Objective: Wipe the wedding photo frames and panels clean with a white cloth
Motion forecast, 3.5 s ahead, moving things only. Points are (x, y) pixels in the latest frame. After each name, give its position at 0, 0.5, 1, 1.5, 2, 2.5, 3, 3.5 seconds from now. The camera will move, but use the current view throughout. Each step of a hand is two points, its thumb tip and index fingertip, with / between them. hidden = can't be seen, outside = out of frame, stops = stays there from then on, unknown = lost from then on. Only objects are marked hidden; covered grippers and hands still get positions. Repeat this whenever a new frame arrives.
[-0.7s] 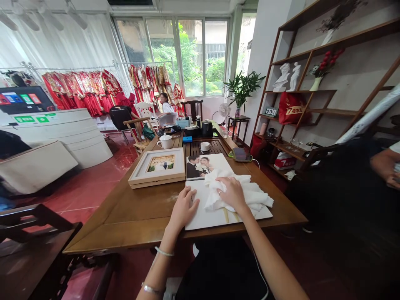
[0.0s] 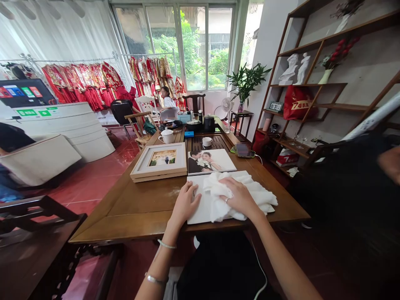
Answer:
white cloth: (239, 196) (222, 193) (225, 191) (224, 208) (213, 186) (217, 218) (252, 204) (254, 180)
left hand: (199, 195)/(199, 188) (197, 195)/(200, 188) (199, 195)/(199, 190) (196, 196)/(200, 188) (190, 187)/(190, 178) (189, 183)/(192, 177) (201, 196)/(202, 189) (201, 195)/(201, 190)
right hand: (222, 195)/(217, 183) (212, 197)/(205, 188) (214, 194)/(210, 182) (213, 215)/(203, 201) (196, 188)/(192, 177) (199, 223)/(191, 210) (241, 202)/(231, 193) (243, 177)/(237, 170)

